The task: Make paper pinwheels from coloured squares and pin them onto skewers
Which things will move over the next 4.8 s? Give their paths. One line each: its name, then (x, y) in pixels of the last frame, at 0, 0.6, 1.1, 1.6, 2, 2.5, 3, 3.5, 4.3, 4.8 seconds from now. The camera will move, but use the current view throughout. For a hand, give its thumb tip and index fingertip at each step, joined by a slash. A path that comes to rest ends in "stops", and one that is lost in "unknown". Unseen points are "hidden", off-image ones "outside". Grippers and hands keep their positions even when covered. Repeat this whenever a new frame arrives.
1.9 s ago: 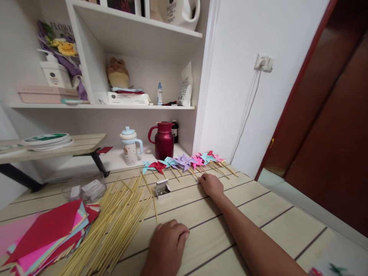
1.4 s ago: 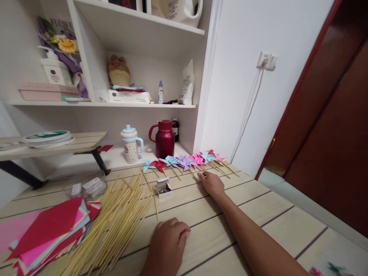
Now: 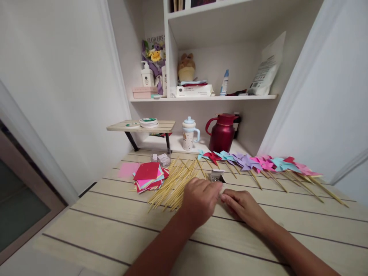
red paper square: (147, 171) (147, 171) (147, 168) (149, 152) (215, 167) (225, 182) (227, 183) stops
left hand: (216, 191)/(219, 188) (149, 170)/(154, 162) (146, 173)/(147, 173) (143, 155)/(145, 157) (206, 162)/(205, 162) (214, 176)/(215, 178) (227, 189)/(227, 186) (223, 187)/(227, 188) (207, 176)/(226, 198) (223, 183)/(229, 190)
right hand: (221, 194)/(229, 208) (222, 197)/(229, 210) (223, 198)/(229, 209) (228, 191)/(227, 197) (253, 168)/(243, 162) (238, 181)/(234, 173) (238, 181)/(237, 176) (238, 180)/(238, 178) stops

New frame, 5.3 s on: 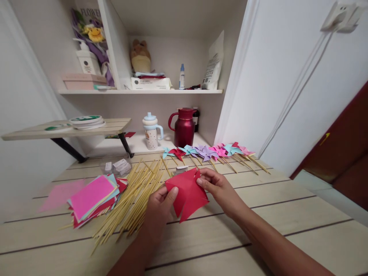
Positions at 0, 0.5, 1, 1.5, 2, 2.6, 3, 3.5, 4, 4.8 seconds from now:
red paper square: (186, 192) (186, 184) (194, 196) (181, 188) (181, 190) stops
left hand: (180, 187)/(182, 186) (175, 185)/(179, 184) (187, 192)/(198, 185) (177, 185)/(182, 180) (178, 187)/(184, 183) (177, 186)/(184, 183) (176, 186)/(183, 183) (181, 188)/(187, 189) (182, 190)/(186, 190) (184, 194)/(183, 194)
right hand: (198, 178)/(194, 177) (197, 181)/(197, 162) (199, 181)/(196, 166) (197, 180)/(194, 165) (194, 191)/(187, 183) (189, 206)/(186, 201) (188, 203)/(187, 202) (187, 195)/(193, 200) (188, 197)/(197, 202) (197, 181)/(197, 167)

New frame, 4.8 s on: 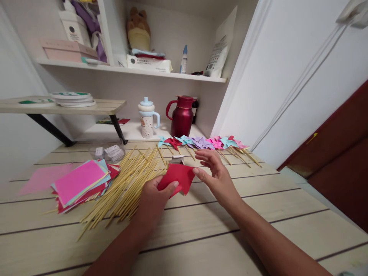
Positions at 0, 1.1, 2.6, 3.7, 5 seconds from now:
red paper square: (178, 179) (190, 170) (168, 173) (170, 177) (176, 180)
left hand: (179, 182)/(178, 182) (168, 171)/(158, 156) (168, 171)/(166, 171) (172, 174)/(174, 174) (179, 179)/(179, 176)
right hand: (193, 169)/(194, 156) (192, 171)/(190, 169) (194, 169)/(193, 151) (181, 186)/(179, 185) (182, 182)/(190, 188)

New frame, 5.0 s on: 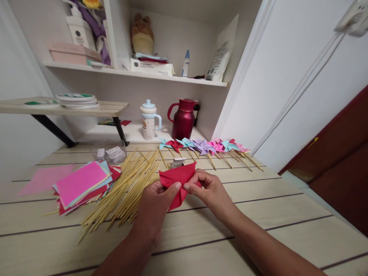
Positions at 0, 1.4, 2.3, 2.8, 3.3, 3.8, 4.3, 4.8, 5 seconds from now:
red paper square: (179, 182) (184, 187) (185, 181) (179, 180) (168, 177) (172, 180) (175, 180) (174, 177) (171, 177)
left hand: (181, 182)/(181, 179) (179, 187)/(181, 186) (186, 182)/(182, 181) (178, 178)/(177, 180) (167, 176)/(164, 180) (170, 178)/(169, 186) (173, 179)/(171, 188) (172, 179)/(170, 192) (171, 178)/(169, 188)
right hand: (185, 185)/(193, 191) (185, 187)/(184, 189) (188, 184)/(185, 182) (192, 174)/(187, 173) (188, 185)/(181, 165) (187, 183)/(182, 179) (183, 185)/(179, 180) (180, 188)/(175, 187) (187, 179)/(179, 176)

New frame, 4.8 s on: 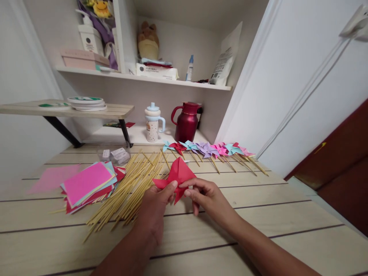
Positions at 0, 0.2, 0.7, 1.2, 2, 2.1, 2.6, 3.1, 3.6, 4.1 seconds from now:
red paper square: (178, 179) (175, 179) (175, 180) (174, 180) (179, 183) (178, 184) (178, 184) (182, 184) (184, 184) (186, 185)
left hand: (177, 181)/(174, 194) (176, 180)/(173, 190) (174, 179)/(171, 186) (174, 180)/(172, 189) (180, 183)/(182, 190) (181, 184)/(183, 191) (181, 183)/(180, 190) (183, 185)/(181, 194) (185, 187)/(185, 188) (187, 188)/(186, 191)
right hand: (185, 190)/(179, 190) (191, 181)/(183, 179) (193, 177)/(193, 183) (186, 187)/(181, 187) (184, 196)/(179, 189) (183, 197)/(179, 192) (189, 186)/(190, 198) (186, 193)/(191, 195) stops

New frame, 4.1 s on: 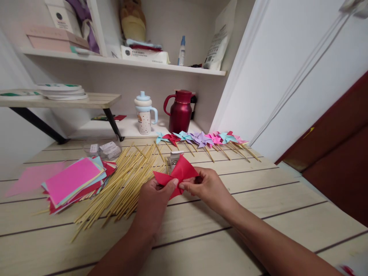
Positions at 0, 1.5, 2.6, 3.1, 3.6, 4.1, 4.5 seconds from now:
left hand: (180, 179)/(178, 182) (181, 180)/(178, 185) (181, 175)/(182, 172) (173, 176)/(173, 181) (177, 181)/(179, 183) (178, 175)/(173, 165) (180, 180)/(180, 180)
right hand: (179, 185)/(184, 186) (181, 186)/(179, 182) (180, 180)/(178, 175) (178, 185)/(182, 158) (180, 186)/(178, 186) (180, 185)/(187, 189) (180, 185)/(186, 188)

